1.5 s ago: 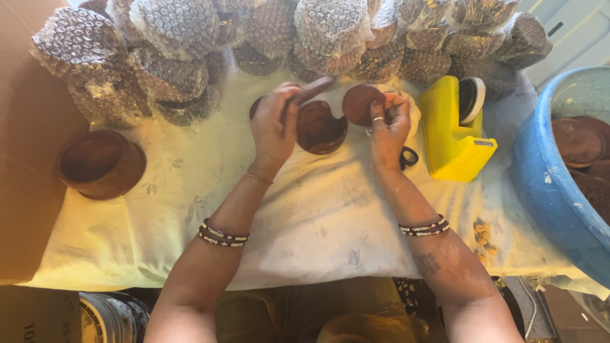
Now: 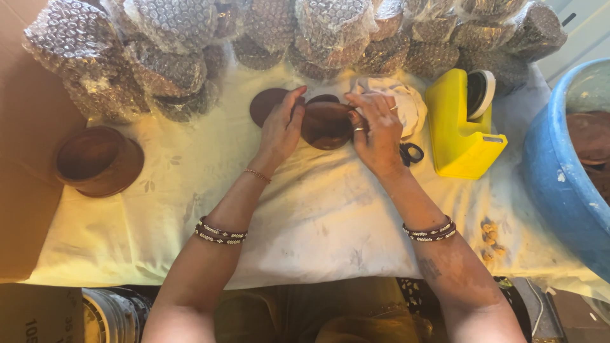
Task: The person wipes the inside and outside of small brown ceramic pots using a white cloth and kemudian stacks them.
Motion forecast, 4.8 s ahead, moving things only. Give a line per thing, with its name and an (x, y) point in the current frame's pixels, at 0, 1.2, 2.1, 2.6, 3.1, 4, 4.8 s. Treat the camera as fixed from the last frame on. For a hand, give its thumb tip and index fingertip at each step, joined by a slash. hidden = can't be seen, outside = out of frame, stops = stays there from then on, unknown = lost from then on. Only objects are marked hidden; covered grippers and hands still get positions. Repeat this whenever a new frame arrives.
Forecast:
plain brown wooden disc: (327, 111) (328, 117) (314, 114) (349, 92) (542, 87) hidden hidden
left hand: (301, 105)/(303, 88) (304, 114)/(312, 111) (303, 104)/(302, 90) (313, 121)/(305, 92) (310, 118)/(305, 93) stops
right hand: (355, 111)/(351, 98) (354, 119)/(346, 108) (326, 138)/(327, 121) (369, 100)/(373, 94) (581, 107)/(590, 97) (609, 242)/outside outside

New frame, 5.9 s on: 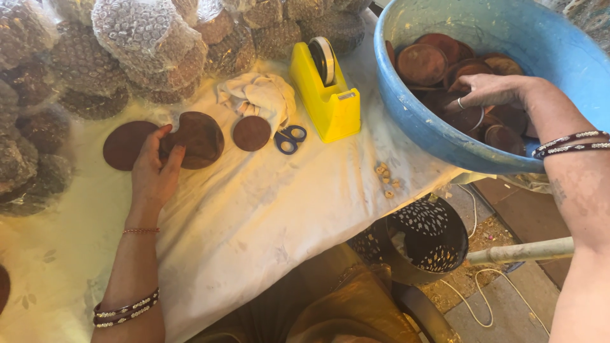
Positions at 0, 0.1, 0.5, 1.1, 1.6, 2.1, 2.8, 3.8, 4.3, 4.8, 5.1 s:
dark brown rimmed disc: hidden hidden hidden (457, 108) (462, 91) (368, 105) (196, 132) (111, 147) (96, 150) stops
carved floral-pattern disc: hidden hidden hidden hidden (448, 54) (356, 65) (192, 85) (200, 109) (199, 113) (126, 103) (167, 103)
smooth orange-brown disc: hidden hidden hidden hidden (462, 36) (374, 49) (197, 75) (201, 99) (203, 97) (138, 132) (160, 137)
notched brown round holder: (195, 141) (193, 141) (190, 140) (191, 139) (190, 137) (154, 150) (87, 171) stops
left hand: (181, 146)/(169, 127) (180, 147)/(168, 127) (180, 147)/(169, 128) (181, 146)/(170, 127) (186, 145)/(172, 125) (191, 139)/(177, 122) (203, 143)/(196, 132) (163, 130)/(133, 108) (190, 131)/(176, 110) (123, 125)/(117, 119) (149, 120)/(143, 112)
right hand: (452, 111)/(459, 82) (442, 114)/(451, 86) (436, 122)/(441, 92) (437, 89)/(442, 74) (473, 49)/(468, 41) unknown

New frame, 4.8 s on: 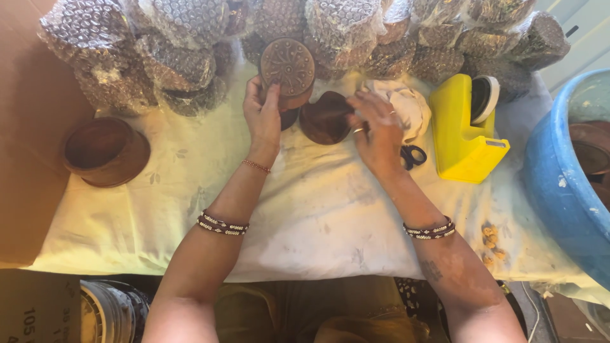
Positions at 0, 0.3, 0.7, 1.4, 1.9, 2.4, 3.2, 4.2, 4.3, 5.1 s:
dark brown rimmed disc: (272, 98) (272, 98) (272, 98) (272, 98) (272, 98) (272, 98) (272, 98) (281, 104) (280, 100) (321, 109)
carved floral-pattern disc: (287, 67) (320, 80) (353, 96) (374, 87) (375, 85) (347, 84) (336, 100) (382, 79) (378, 79) (335, 103)
smooth orange-brown disc: (294, 95) (312, 107) (318, 103) (331, 117) (328, 117) stops
left hand: (276, 83)/(273, 77) (300, 88)/(297, 80) (312, 94)/(312, 87) (324, 128)/(328, 107) (311, 113)/(303, 89) (308, 114)/(296, 79) (299, 107)/(290, 77) (277, 105)/(266, 67) (275, 100)/(264, 63) (315, 99)/(307, 72)
right hand: (359, 112)/(358, 98) (352, 113)/(355, 98) (377, 99)/(375, 102) (397, 92)/(397, 97) (398, 91)/(398, 97) (359, 111)/(367, 107) (352, 118)/(359, 117) (406, 93)/(403, 96) (401, 95)/(399, 98) (353, 113)/(353, 113)

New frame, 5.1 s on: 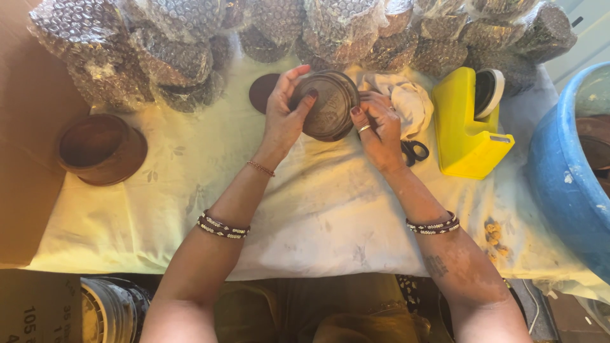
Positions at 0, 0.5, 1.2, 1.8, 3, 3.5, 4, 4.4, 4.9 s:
small reddish-brown disc: (370, 129) (368, 129) (367, 127) (368, 126) (370, 104) (333, 117) (331, 114) (334, 115) (302, 102)
large reddish-brown disc: (266, 93) (266, 93) (286, 113) (290, 112) (313, 103) hidden hidden hidden hidden
dark brown rimmed disc: (320, 105) (277, 92) (283, 92) (283, 91) (279, 87) (312, 102) (311, 94) (316, 101) (312, 102)
carved floral-pattern disc: (335, 99) (281, 96) (288, 95) (291, 94) (305, 90) (318, 111) (332, 136) (335, 138) (314, 142)
left hand: (315, 95)/(307, 67) (274, 102)/(251, 69) (286, 111)/(266, 68) (290, 108)/(264, 65) (279, 81)/(267, 65) (319, 98)/(316, 87) (322, 100)/(316, 78) (327, 102)/(324, 85) (285, 75)/(298, 84)
right hand: (353, 109)/(353, 109) (363, 121)/(366, 114) (359, 131)/(362, 116) (361, 129)/(360, 108) (381, 98)/(381, 89) (327, 143)/(315, 137) (340, 115)/(358, 91) (340, 117)/(355, 91) (318, 129)/(325, 100)

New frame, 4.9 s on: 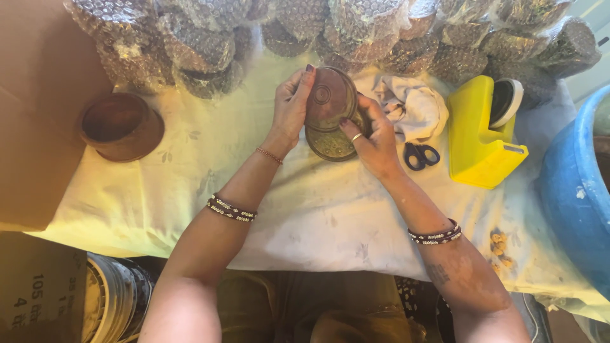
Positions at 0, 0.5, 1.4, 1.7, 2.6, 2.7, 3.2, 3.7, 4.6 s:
small reddish-brown disc: (326, 98) (324, 101) (163, 115) (107, 122) hidden hidden hidden hidden hidden
large reddish-brown disc: hidden hidden hidden hidden hidden hidden (341, 158) (328, 173) (326, 163)
dark brown rimmed disc: (338, 98) (335, 100) (331, 104) (330, 103) (315, 121) (298, 110) (288, 170) stops
carved floral-pattern disc: (334, 139) (338, 141) (338, 137) (337, 138) (330, 150) (332, 139) (345, 133) (322, 151) (125, 124)
left hand: (311, 70)/(323, 80) (313, 80)/(313, 69) (150, 98)/(144, 80) (81, 119)/(75, 93) (296, 126)/(298, 107) (283, 118)/(283, 101) (282, 136)/(275, 119) (295, 147)/(292, 141) (146, 126)/(113, 112)
right hand: (339, 126)/(348, 98) (350, 118)/(353, 101) (355, 112)/(356, 100) (354, 112)/(354, 99) (348, 117)/(346, 107) (352, 113)/(349, 105) (370, 103)/(360, 111) (338, 130)/(338, 127) (323, 137)/(331, 126)

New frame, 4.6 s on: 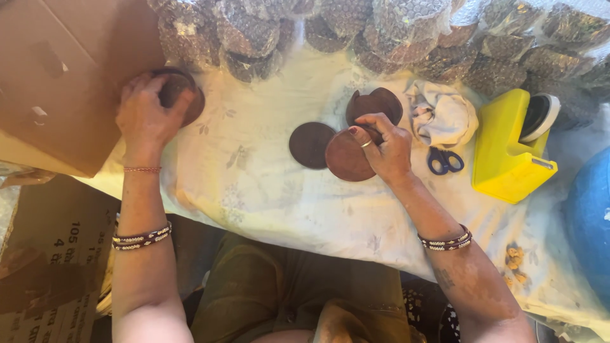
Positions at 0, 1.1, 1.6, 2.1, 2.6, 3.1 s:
large reddish-brown disc: (352, 155) (354, 155) (366, 144) (367, 142) (383, 140) (383, 113)
dark brown rimmed disc: (312, 145) (312, 145) (323, 144) (319, 141) (369, 146) hidden
left hand: (190, 95)/(163, 78) (199, 84)/(163, 58) (324, 163)/(323, 124) (310, 137)/(315, 99) (375, 123)/(385, 106) (378, 91)/(382, 74)
right hand: (353, 130)/(363, 121) (354, 129)/(362, 124) (372, 117)/(378, 115) (381, 112)/(383, 114) (410, 107)/(403, 113) (406, 107)/(413, 100)

